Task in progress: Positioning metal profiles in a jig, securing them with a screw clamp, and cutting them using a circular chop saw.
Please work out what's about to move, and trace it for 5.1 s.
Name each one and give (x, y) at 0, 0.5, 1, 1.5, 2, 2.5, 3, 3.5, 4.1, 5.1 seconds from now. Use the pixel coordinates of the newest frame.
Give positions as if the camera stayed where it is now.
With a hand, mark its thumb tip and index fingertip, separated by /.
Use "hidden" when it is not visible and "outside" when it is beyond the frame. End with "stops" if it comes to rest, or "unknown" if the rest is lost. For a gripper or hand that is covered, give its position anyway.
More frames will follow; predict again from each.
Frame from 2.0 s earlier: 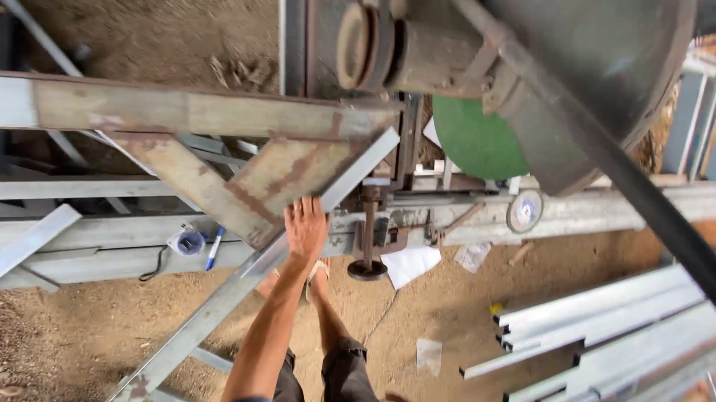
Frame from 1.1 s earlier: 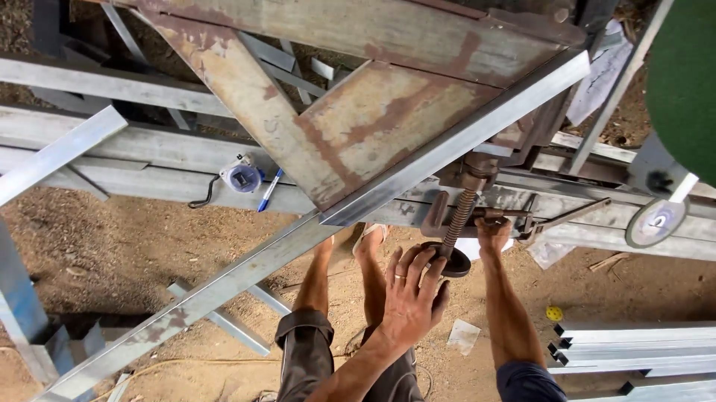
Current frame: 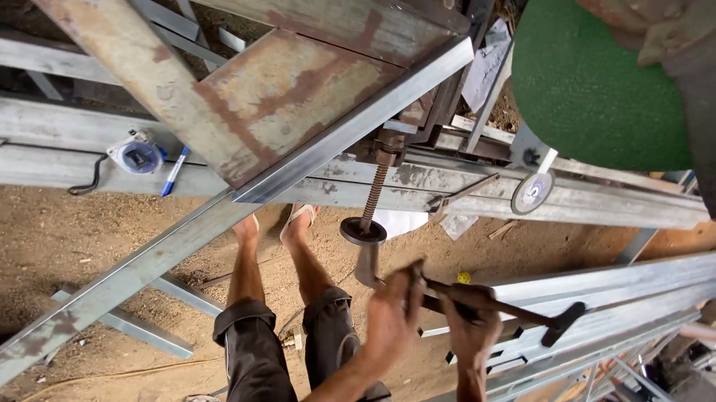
short galvanized square tube with mitred ends: (356, 123) (356, 123) (356, 123) (356, 123) (379, 96) (375, 91) (365, 102) (368, 102) (364, 105) (363, 115)
rusty screw clamp with T-handle: (453, 295) (339, 236) (325, 212) (324, 176) (329, 169) (332, 172) (323, 175) (333, 170) (322, 180) (316, 193)
left hand: (415, 278)/(417, 263) (341, 200)/(350, 196) (331, 194)/(334, 185) (308, 186)/(292, 168) (314, 147)/(311, 132) (310, 144)/(308, 130) (302, 141)/(302, 133) (306, 140)/(305, 132) (318, 157)/(303, 139) (352, 178)/(348, 165)
right hand: (440, 293)/(454, 289) (365, 233)/(375, 223) (363, 208)/(376, 197) (354, 188)/(372, 175) (366, 175)/(377, 165) (362, 172)/(370, 179) (351, 160)/(353, 166) (357, 156)/(360, 172) (346, 163)/(348, 167) (409, 199)/(376, 192)

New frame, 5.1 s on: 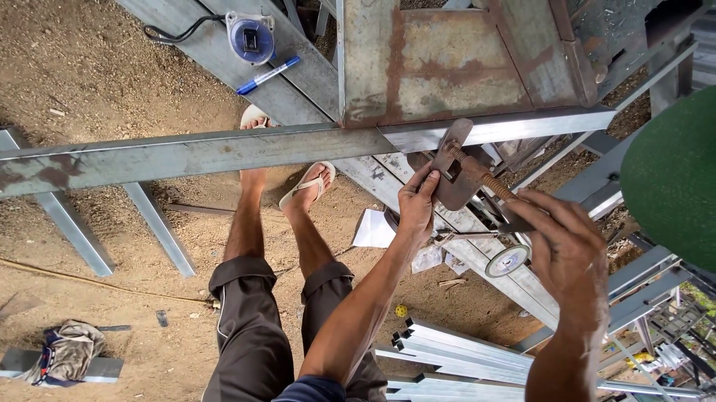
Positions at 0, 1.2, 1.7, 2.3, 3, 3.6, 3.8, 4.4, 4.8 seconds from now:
rusty screw clamp with T-handle: (468, 173) (469, 169) (467, 165) (471, 159) (468, 153) stops
left hand: (437, 176)/(433, 163) (417, 175)/(420, 170) (411, 156)/(426, 158) (419, 159)/(432, 167) (422, 138)/(425, 119) (427, 131)/(428, 114) (427, 129)/(426, 113) (421, 128)/(423, 115) (421, 128)/(424, 115)
right hand: (537, 220)/(517, 200) (523, 239)/(511, 219) (525, 231)/(514, 215) (537, 231)/(522, 212) (536, 230)/(518, 205) stops

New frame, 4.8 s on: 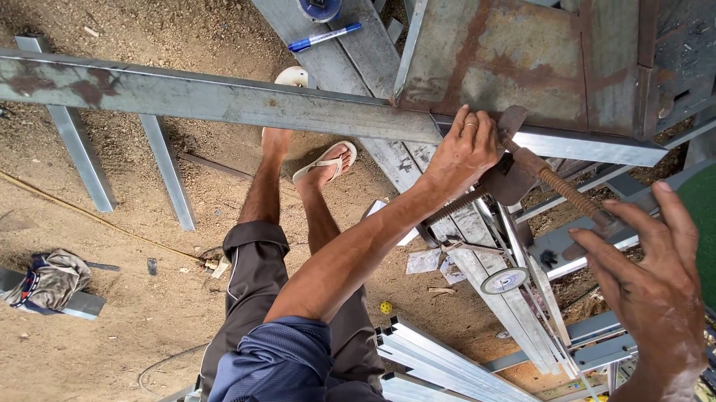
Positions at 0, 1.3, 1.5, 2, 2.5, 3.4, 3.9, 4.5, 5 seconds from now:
short galvanized square tube with mitred ends: (548, 142) (541, 142) (547, 143) (555, 140) (571, 134) (569, 131) (559, 135) (556, 135) (550, 136)
left hand: (481, 129)/(488, 116) (491, 126)/(487, 112) (486, 125)/(491, 111) (487, 131)/(499, 109) (494, 175)/(493, 145) (488, 125)/(494, 108) (485, 127)/(488, 117) (483, 124)/(485, 120) (486, 126)/(486, 123)
right hand: (587, 256)/(578, 228) (601, 208)/(592, 219) (611, 204)/(591, 217) (625, 195)/(637, 155) (622, 192)/(613, 174) (594, 184)/(618, 179) (573, 194)/(591, 183) stops

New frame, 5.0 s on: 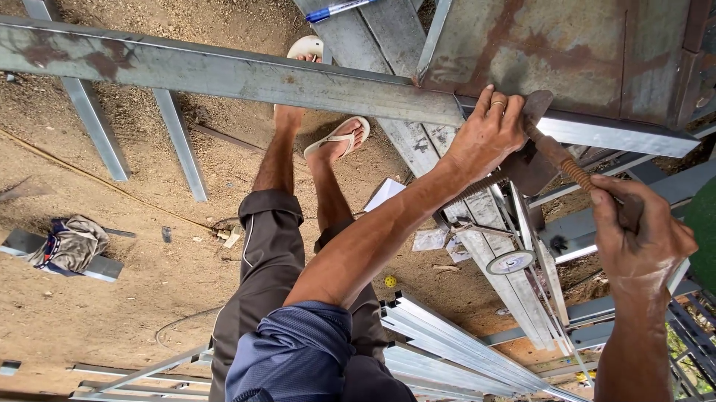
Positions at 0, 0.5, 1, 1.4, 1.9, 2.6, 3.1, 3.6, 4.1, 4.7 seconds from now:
short galvanized square tube with mitred ends: (575, 128) (581, 128) (578, 128) (579, 129) (576, 130) (587, 126) (585, 132) stops
rusty screw clamp with T-handle: (548, 151) (551, 151) (544, 150) (543, 151) (543, 156) (541, 155) (532, 160) (540, 156) (544, 160) (547, 158)
left hand: (508, 114)/(509, 112) (509, 111)/(508, 115) (503, 117)/(508, 110) (500, 121)/(510, 112) (497, 119)/(511, 107) (502, 121)/(507, 104) (490, 126)/(504, 104) (502, 180)/(506, 157) (530, 174)/(530, 164) (523, 164)/(528, 158)
right hand: (594, 194)/(615, 180) (658, 195)/(622, 196) (693, 226)/(710, 210) (607, 211)/(611, 183) (652, 195)/(625, 165) (626, 189)/(651, 161) (632, 200)/(653, 185) (545, 252)/(603, 196) (545, 235)/(578, 204) (551, 240)/(583, 216)

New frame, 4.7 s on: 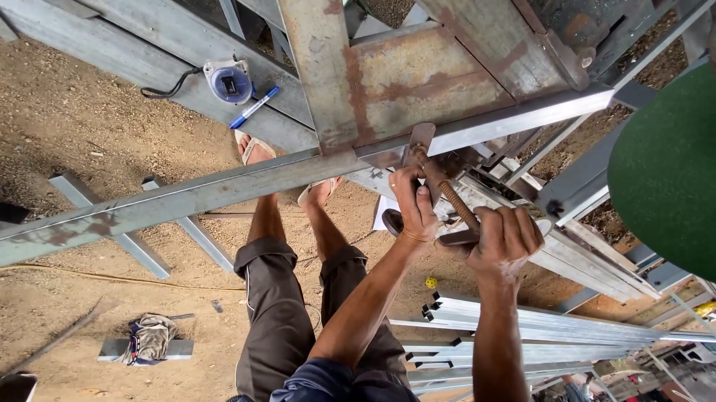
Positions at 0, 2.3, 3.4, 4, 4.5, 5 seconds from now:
rusty screw clamp with T-handle: (434, 176) (418, 176) stops
chop saw head with green blade and long lever: (669, 173) (574, 92) outside outside outside outside
left hand: (419, 186)/(426, 177) outside (133, 387)/(136, 363) outside outside outside
right hand: (440, 254)/(477, 217) outside outside outside outside outside

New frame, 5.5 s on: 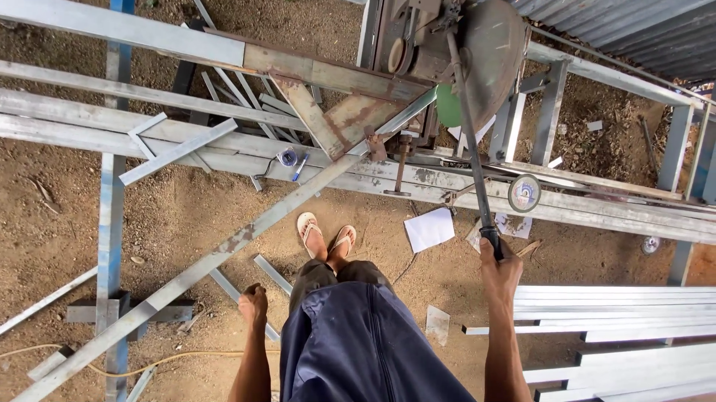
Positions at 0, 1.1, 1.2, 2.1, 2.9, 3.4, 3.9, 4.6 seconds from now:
chop saw head with green blade and long lever: (479, 67) (472, 61) (474, 62) (477, 65) (485, 73) (491, 79) stops
right hand: (484, 242)/(488, 240) (477, 244)/(476, 245) (477, 244)/(478, 244) (472, 244)/(476, 242) (471, 246)/(475, 245) (465, 247)/(466, 246) (460, 248)/(464, 245) (452, 250)/(456, 251)

